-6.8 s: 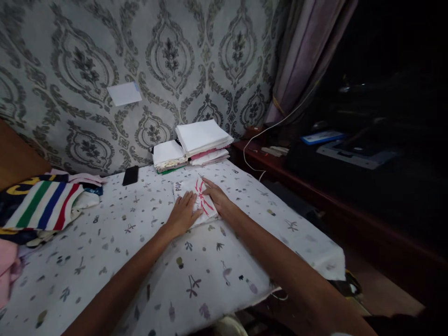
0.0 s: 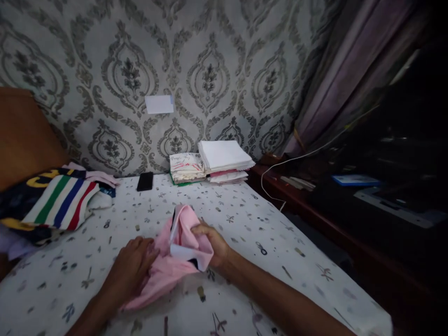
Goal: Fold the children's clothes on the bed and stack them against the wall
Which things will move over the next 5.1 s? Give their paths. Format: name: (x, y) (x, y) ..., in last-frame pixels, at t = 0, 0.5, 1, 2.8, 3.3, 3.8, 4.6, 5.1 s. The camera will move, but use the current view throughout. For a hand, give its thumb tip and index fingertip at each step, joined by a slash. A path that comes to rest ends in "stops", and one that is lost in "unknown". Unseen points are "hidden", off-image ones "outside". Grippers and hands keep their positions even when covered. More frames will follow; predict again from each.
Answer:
pink polo shirt: (174, 257) (181, 238) (168, 263) (162, 253) (147, 292) (150, 284) (152, 264) (155, 260)
left hand: (157, 254)/(157, 250) (132, 248)/(127, 253) (89, 269)/(83, 269) (88, 301)/(105, 294) (90, 281)/(91, 280) (112, 220)/(112, 220) (110, 234)/(117, 226) (80, 246)/(92, 233)

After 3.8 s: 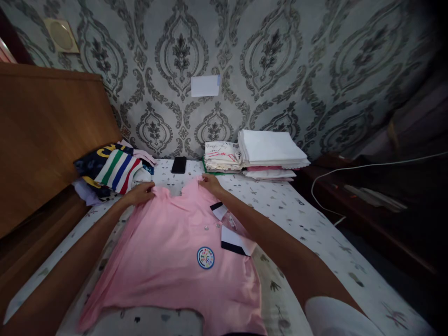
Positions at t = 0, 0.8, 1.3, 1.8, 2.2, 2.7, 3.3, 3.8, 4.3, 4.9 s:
pink polo shirt: (178, 254) (181, 239) (184, 236) (183, 240) (183, 236) (185, 234) (187, 233) (205, 232) (208, 231) (210, 232)
left hand: (152, 194)/(152, 194) (150, 205)/(156, 199) (129, 209)/(137, 201) (149, 186)/(147, 183) (148, 179)/(150, 179) (170, 197)/(173, 193) (245, 206)/(249, 207) (266, 204)/(269, 203) (256, 324)/(259, 329) outside
right hand: (200, 181)/(200, 181) (226, 198)/(229, 200) (238, 204)/(239, 202) (215, 182)/(215, 183) (222, 175)/(220, 175) (243, 197)/(244, 206) (258, 227)/(260, 230) (285, 226)/(287, 230) (277, 242)/(286, 250) (283, 241)/(287, 247)

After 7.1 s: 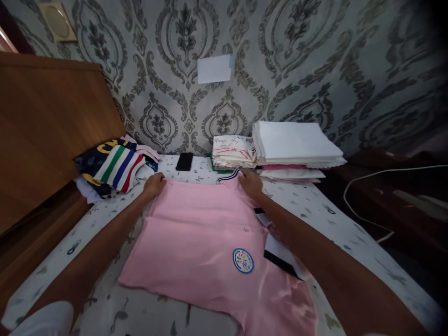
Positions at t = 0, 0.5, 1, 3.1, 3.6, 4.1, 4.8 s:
pink polo shirt: (210, 245) (209, 244) (208, 241) (205, 246) (205, 244) (205, 244) (203, 252)
left hand: (164, 180)/(163, 181) (153, 182)/(156, 180) (150, 223)/(147, 224) unknown
right hand: (241, 176)/(241, 176) (235, 170)/(235, 166) (169, 181)/(168, 181) outside (246, 184)/(248, 185) (243, 169)/(244, 171) (266, 227)/(266, 229)

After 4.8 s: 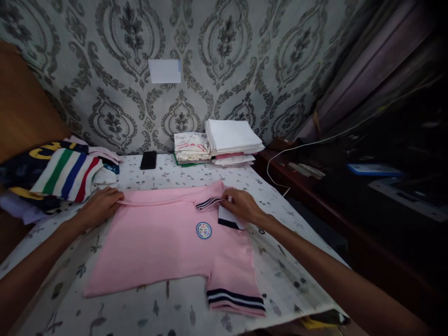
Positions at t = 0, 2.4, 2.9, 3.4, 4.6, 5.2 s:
pink polo shirt: (176, 235) (176, 213) (181, 214) (181, 214) (186, 212) (201, 212)
right hand: (221, 201)/(222, 203) (226, 197)/(223, 193) (208, 225)/(203, 225) (134, 237)/(130, 238) (128, 227)/(125, 223) (189, 227)/(189, 224)

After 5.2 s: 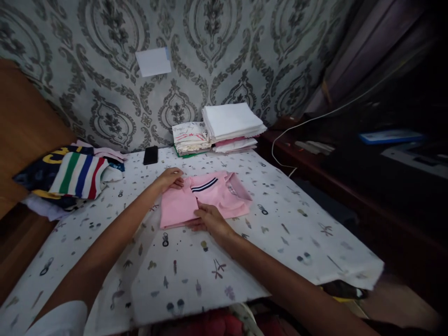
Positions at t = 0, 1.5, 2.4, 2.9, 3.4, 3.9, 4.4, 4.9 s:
pink polo shirt: (203, 199) (205, 199) (202, 199) (201, 199) (203, 198) (204, 200) (206, 197) (227, 196)
left hand: (186, 175)/(184, 176) (168, 181)/(169, 180) (159, 235)/(167, 231) (150, 245)/(158, 240) (162, 186)/(159, 186) (168, 187)/(164, 190) (183, 190)/(177, 184) (229, 190)/(228, 183)
right hand: (192, 213)/(192, 210) (182, 197)/(181, 192) (175, 219)/(170, 210) (176, 218)/(169, 211) (167, 232)/(168, 228) (173, 210)/(179, 191) (194, 183)/(188, 179) (233, 177)/(225, 174)

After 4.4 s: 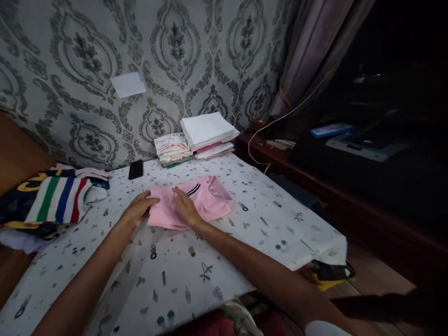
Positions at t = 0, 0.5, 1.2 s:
pink polo shirt: (189, 203) (208, 199) (208, 198)
left hand: (165, 199)/(161, 194) (208, 193)/(208, 187) (211, 193)/(212, 186)
right hand: (175, 191)/(171, 188) (211, 181)/(205, 179) (219, 192)/(209, 180)

